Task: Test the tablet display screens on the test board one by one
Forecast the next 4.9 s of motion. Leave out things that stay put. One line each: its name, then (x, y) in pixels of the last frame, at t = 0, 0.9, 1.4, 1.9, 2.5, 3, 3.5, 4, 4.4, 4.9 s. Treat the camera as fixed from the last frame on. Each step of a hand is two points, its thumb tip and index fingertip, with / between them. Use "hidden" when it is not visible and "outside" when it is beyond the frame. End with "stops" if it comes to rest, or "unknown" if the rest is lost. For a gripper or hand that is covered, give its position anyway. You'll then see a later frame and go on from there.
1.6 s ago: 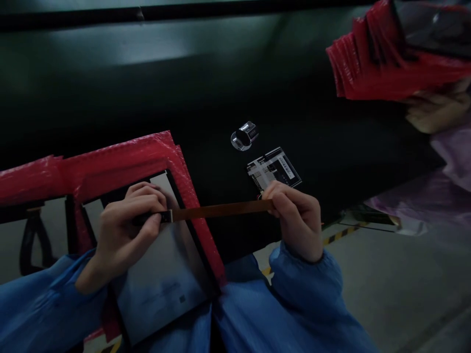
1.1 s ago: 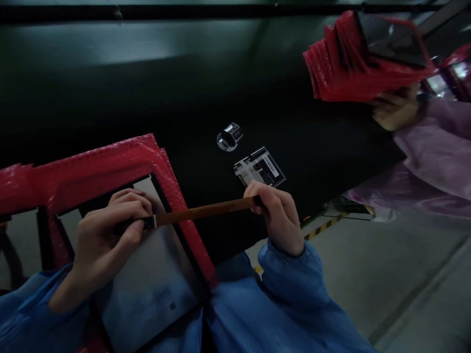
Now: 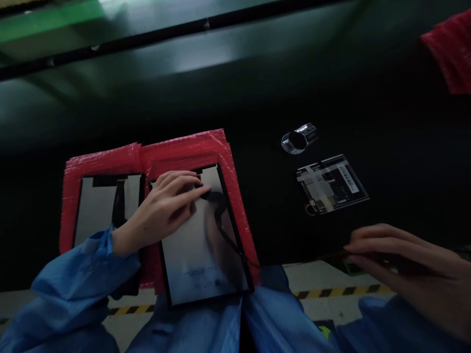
tablet display screen: (201, 238) (201, 238) (192, 246) (162, 220) (190, 207) (184, 200) stops
orange ribbon cable: (302, 262) (277, 215) (260, 166) (212, 29) (145, 142) (163, 149) (163, 149) (163, 149) (187, 128) (220, 129)
black S-shaped flex cable: (222, 227) (222, 211) (216, 218) (114, 176) (166, 214) (167, 215) (167, 215) (169, 215) (193, 183) (217, 186)
left hand: (189, 199)/(210, 190) (186, 210)/(174, 171) (179, 196)/(177, 189) (137, 265)/(141, 216) outside (186, 332)/(197, 340) (186, 253)/(188, 248) (184, 249)/(186, 249) (179, 252)/(182, 254) (181, 253)/(184, 253)

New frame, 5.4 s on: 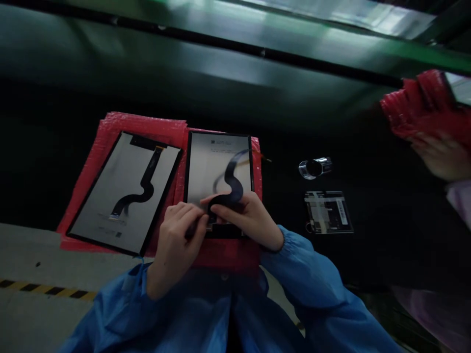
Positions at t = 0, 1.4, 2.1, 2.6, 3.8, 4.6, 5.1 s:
black S-shaped flex cable: (234, 184) (229, 190) (229, 189) (227, 190) (227, 190) (228, 195) (228, 195)
left hand: (204, 214)/(208, 221) (198, 226)/(196, 232) (198, 226)/(196, 231) (198, 226)/(196, 233) (200, 226)/(204, 225) (203, 229)/(207, 221) (203, 231)/(209, 224)
right hand: (213, 206)/(204, 202) (209, 211)/(210, 205) (209, 211)/(211, 205) (209, 210)/(209, 206) (210, 208)/(208, 205) (213, 211)/(208, 209) (214, 211)/(208, 211)

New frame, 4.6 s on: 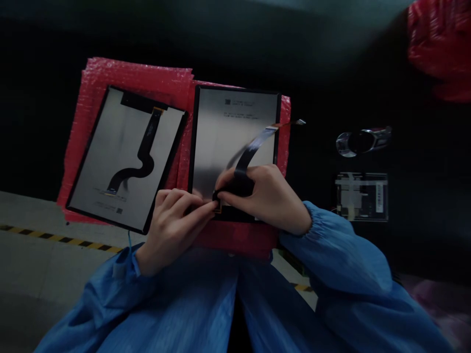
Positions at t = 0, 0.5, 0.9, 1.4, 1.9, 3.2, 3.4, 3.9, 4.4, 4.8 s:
orange ribbon cable: (290, 123) (291, 123) (292, 122) (292, 123) (292, 123) (287, 127) (288, 126) (279, 127) (275, 131) (275, 132)
left hand: (211, 211)/(215, 203) (210, 213)/(218, 205) (210, 213)/(217, 206) (210, 213)/(218, 203) (209, 214)/(216, 210) (218, 219)/(211, 204) (220, 218)/(205, 210) (220, 219)/(201, 214) (216, 215)/(201, 216) (217, 214)/(201, 216)
right hand: (222, 191)/(216, 189) (223, 191)/(217, 191) (221, 191)/(216, 190) (221, 191)/(216, 191) (221, 190)/(214, 189) (219, 198)/(212, 199) stops

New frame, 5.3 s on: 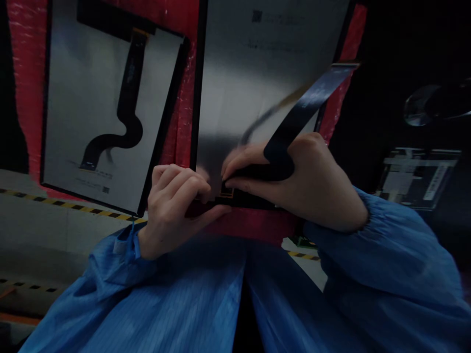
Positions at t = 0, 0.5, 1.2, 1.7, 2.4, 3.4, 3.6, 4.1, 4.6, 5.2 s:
orange ribbon cable: (352, 63) (351, 62) (355, 62) (359, 59) (364, 58) (371, 44) (407, 12) hidden hidden hidden
black S-shaped flex cable: (274, 151) (273, 152) (271, 153) (265, 154) (257, 153) (241, 145) (258, 142) (276, 153) (272, 161) (268, 153)
left hand: (224, 199)/(205, 203) (227, 199)/(206, 202) (223, 193)/(230, 153) (223, 188)/(229, 149) (225, 188)/(228, 155) (220, 180)/(225, 152) (221, 181)/(234, 137) unknown
right hand: (230, 176)/(224, 179) (230, 178)/(223, 182) (229, 178)/(222, 180) (231, 178)/(223, 179) (227, 178)/(223, 180) (226, 178)/(220, 167) (282, 129)/(249, 128) (332, 147)/(304, 170) unknown

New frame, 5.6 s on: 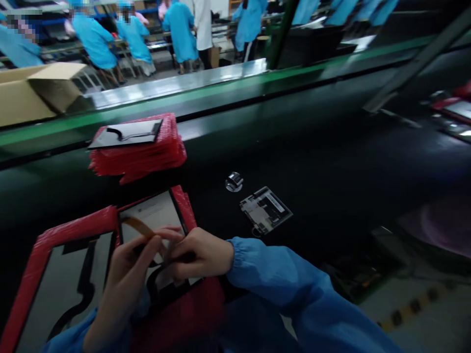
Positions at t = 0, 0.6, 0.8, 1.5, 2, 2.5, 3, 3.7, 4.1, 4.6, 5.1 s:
orange ribbon cable: (144, 229) (219, 217) (204, 219) (189, 235) (202, 240) (212, 267) (241, 244) (236, 228) (242, 228) stops
black S-shaped flex cable: (160, 270) (174, 215) stops
left hand: (165, 236)/(175, 234) (91, 285)/(104, 265) (101, 312)/(116, 290) (122, 288)/(123, 270) (183, 268)/(191, 243) (195, 287)/(204, 288) (213, 265)/(216, 259) (240, 229)/(237, 240) (244, 227)/(246, 237) stops
right hand: (168, 274)/(176, 278) (210, 236)/(200, 239) (203, 242)/(199, 257) (198, 257)/(195, 268) (199, 271)/(189, 286) (226, 262)/(213, 265) (265, 222)/(269, 246) (251, 216)/(258, 222) (251, 218)/(256, 219) stops

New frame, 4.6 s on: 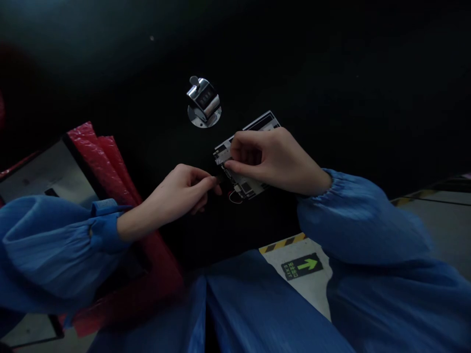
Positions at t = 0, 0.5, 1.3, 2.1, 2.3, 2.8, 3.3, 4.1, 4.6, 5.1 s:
orange ribbon cable: (216, 182) (216, 181) (215, 179) (211, 181) (207, 183) (161, 219) (75, 201) (91, 198) (100, 199) (98, 197)
black S-shaped flex cable: (50, 192) (50, 192) (50, 192) (50, 192) (50, 192) (50, 192) (50, 192) outside outside outside
left hand: (218, 178)/(220, 197) (217, 176)/(221, 194) (212, 178)/(221, 188) (215, 177)/(219, 188) (210, 175)/(217, 192) (141, 231)/(152, 217) (64, 226)/(26, 177) (5, 280)/outside outside/(40, 237) outside
right hand: (225, 164)/(235, 164) (224, 164)/(232, 164) (222, 164)/(228, 164) (217, 172)/(225, 166) (215, 175)/(224, 169) (179, 191)/(185, 182) (53, 205)/(87, 207) (74, 208)/(99, 207) (90, 203)/(95, 204) (92, 198)/(96, 199)

